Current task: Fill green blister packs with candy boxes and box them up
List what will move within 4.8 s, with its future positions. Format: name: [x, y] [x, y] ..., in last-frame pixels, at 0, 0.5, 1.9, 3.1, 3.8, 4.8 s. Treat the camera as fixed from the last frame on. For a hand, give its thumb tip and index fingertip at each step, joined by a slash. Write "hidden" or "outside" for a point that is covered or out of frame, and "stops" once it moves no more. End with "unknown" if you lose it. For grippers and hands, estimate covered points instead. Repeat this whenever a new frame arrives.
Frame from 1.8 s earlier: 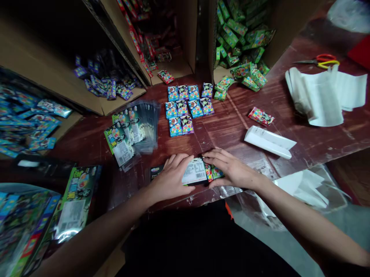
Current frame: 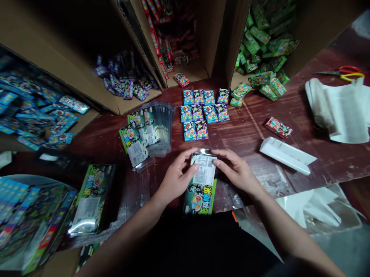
green printed blister pack: [201, 185] [195, 185] [230, 183] [232, 176] [205, 184] [179, 193]
white label sheet: [287, 155] [287, 155] [287, 155] [260, 149] [263, 160] [263, 160]
left hand: [198, 166]/[197, 151] [188, 160]/[186, 145] [220, 156]/[219, 159] [225, 159]/[228, 157] [209, 168]/[206, 159] [185, 175]/[179, 156]
right hand: [215, 164]/[212, 152] [212, 168]/[210, 162] [294, 137]/[292, 128] [283, 147]/[281, 116] [217, 163]/[215, 139] [199, 167]/[218, 139]

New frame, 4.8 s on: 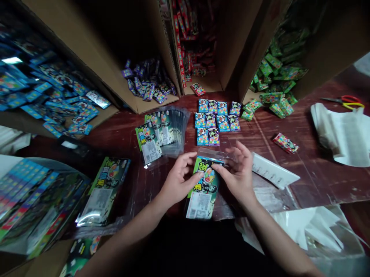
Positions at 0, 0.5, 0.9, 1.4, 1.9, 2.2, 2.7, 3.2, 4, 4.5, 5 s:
green printed blister pack: [204, 188] [200, 196] [197, 201] [197, 201] [196, 206] [171, 201] [97, 186] [88, 191] stops
green printed blister pack: [148, 143] [148, 143] [148, 143] [148, 143] [148, 143] [148, 143] [149, 144] [168, 171] [196, 173] [170, 185] [171, 186]
blue candy box: [202, 137] [202, 137] [202, 137] [202, 137] [202, 137] [202, 137] [202, 137] [202, 137] [202, 137] [200, 137] [204, 161]
purple candy box: [214, 137] [214, 137] [214, 137] [214, 137] [214, 137] [214, 137] [214, 137] [214, 137] [214, 137] [215, 149] [216, 162]
left hand: [201, 175]/[196, 157] [191, 171]/[191, 163] [193, 173]/[192, 173] [192, 182]/[190, 179] [191, 183]/[194, 177] [155, 191]/[153, 173] [113, 196]/[102, 183] [167, 161]/[169, 154] [205, 162]/[201, 158] [164, 198]/[148, 170] [181, 217]/[195, 177]
right hand: [215, 169]/[235, 145] [214, 175]/[233, 149] [205, 174]/[218, 146] [214, 182]/[211, 174] [201, 181]/[201, 172] [172, 171]/[173, 167] [138, 177]/[121, 157] [178, 217]/[167, 186] [217, 159]/[218, 149] [200, 151]/[198, 133] [210, 187]/[208, 151]

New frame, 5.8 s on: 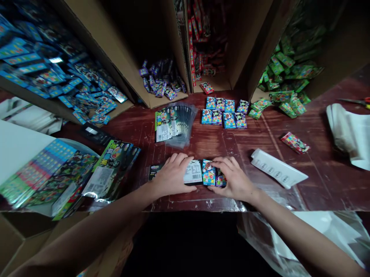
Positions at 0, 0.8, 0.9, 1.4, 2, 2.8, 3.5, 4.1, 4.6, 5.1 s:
green printed blister pack: [176, 172] [175, 168] [176, 168] [179, 169] [181, 169] [180, 169] [183, 170] [189, 170] [183, 166] [184, 165]
blue candy box: [209, 172] [220, 162] [218, 161] [213, 172] [213, 168] [213, 172] [208, 168] hidden hidden hidden
purple candy box: [220, 176] [233, 168] [230, 167] [225, 179] [226, 175] [226, 174] [227, 178] [220, 169] [217, 158] [219, 156]
red candy box: [295, 143] [295, 143] [295, 143] [295, 143] [295, 143] [295, 143] [295, 143] [295, 143] [290, 135] [294, 141]
green candy box: [255, 113] [255, 113] [255, 113] [255, 113] [255, 113] [255, 113] [255, 113] [255, 113] [255, 113] [258, 103]
left hand: [195, 188]/[194, 158] [194, 172]/[189, 144] [189, 186]/[189, 153] [193, 185]/[191, 155] [196, 183]/[193, 154] [194, 184]/[195, 155] [194, 182]/[196, 154] [200, 184]/[204, 156] [200, 164]/[205, 142] [267, 111]/[257, 103]
right hand: [211, 187]/[210, 165] [219, 177]/[224, 155] [218, 175]/[223, 154] [215, 186]/[217, 166] [217, 180]/[217, 162] [217, 185]/[212, 164] [225, 195]/[220, 157] [221, 185]/[218, 158] [285, 141]/[293, 118] [297, 143]/[305, 126]

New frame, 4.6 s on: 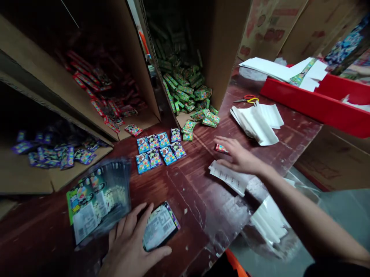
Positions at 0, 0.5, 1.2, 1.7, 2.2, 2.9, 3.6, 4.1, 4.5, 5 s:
green printed blister pack: [145, 240] [146, 238] [146, 238] [147, 236] [120, 274] [120, 274] outside outside outside outside
red candy box: [221, 148] [228, 147] [216, 209] [194, 203] [177, 209] [183, 214] [199, 223] [183, 225] [176, 243] [175, 255]
green candy box: [187, 136] [187, 130] [187, 196] [188, 207] [192, 206] [196, 215] [210, 231] [197, 233] [189, 249] [185, 254]
left hand: [157, 235]/[151, 204] [197, 136]/[186, 131] [189, 209]/[188, 178] [183, 249]/[167, 201] [180, 233]/[170, 195] [184, 233]/[179, 198] outside/[148, 219] outside/[148, 241] outside/[136, 257] outside/[138, 262]
right hand: [218, 163]/[212, 142] [227, 156]/[225, 139] [233, 223]/[218, 203] [193, 230]/[194, 195] [206, 222]/[183, 206] [206, 239]/[188, 200] [208, 255]/[197, 211] [191, 252]/[180, 216] [181, 276]/[167, 230] outside/[155, 244]

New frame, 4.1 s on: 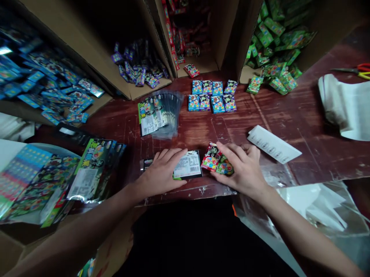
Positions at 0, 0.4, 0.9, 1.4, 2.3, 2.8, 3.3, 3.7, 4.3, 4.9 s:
green printed blister pack: [172, 165] [162, 169] [159, 172] [164, 171] [174, 161] [204, 174] [195, 174] [195, 176] [199, 180] [199, 169]
red candy box: [212, 158] [200, 165] [196, 170] hidden hidden hidden hidden hidden hidden hidden
green candy box: [225, 164] [215, 169] [211, 170] [197, 171] [190, 140] [211, 138] hidden hidden hidden hidden
white label sheet: [273, 145] [273, 145] [273, 145] [273, 145] [273, 145] [273, 145] [273, 145] [273, 145] [273, 145] [264, 141]
left hand: [183, 179]/[187, 150] [175, 184]/[178, 153] [175, 188]/[178, 157] [177, 184]/[180, 156] [187, 163]/[174, 134] [201, 157]/[193, 135] [192, 166]/[190, 148] [187, 148]/[189, 143] [202, 152]/[203, 152] [226, 144]/[233, 120]
right hand: [216, 171]/[220, 143] [205, 179]/[207, 146] [203, 186]/[194, 151] [204, 184]/[195, 158] [213, 182]/[234, 159] [223, 151]/[225, 136] [206, 159]/[208, 142] [209, 155]/[208, 147] [215, 153]/[213, 154] [269, 156]/[270, 151]

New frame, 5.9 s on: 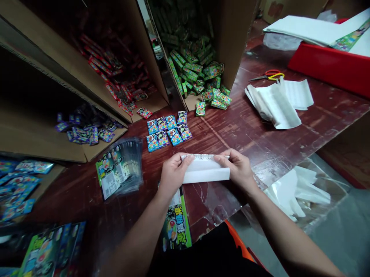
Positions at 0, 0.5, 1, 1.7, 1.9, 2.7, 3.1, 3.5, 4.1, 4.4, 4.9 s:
green printed blister pack: [175, 217] [175, 217] [175, 217] [171, 237] [171, 239] [168, 213] [166, 245] [167, 240] [168, 241] [169, 242] [169, 239]
white label sheet: [205, 168] [204, 163] [206, 160] [211, 177] stops
left hand: [194, 157]/[193, 159] [193, 151]/[193, 153] [188, 162]/[180, 151] [156, 214]/[157, 200] [156, 217]/[157, 199] [124, 271]/[119, 236] [144, 246]/[135, 217] [146, 243]/[137, 220] [142, 227]/[141, 213] [148, 220]/[150, 218] [147, 218]/[150, 218]
right hand: [216, 157]/[220, 162] [223, 145]/[221, 146] [227, 149]/[228, 127] [157, 209]/[154, 182] [157, 211]/[149, 181] [173, 215]/[184, 183] [152, 233]/[152, 211] [161, 226]/[166, 186] [162, 219]/[171, 181] [157, 214]/[164, 181] [160, 213]/[164, 179]

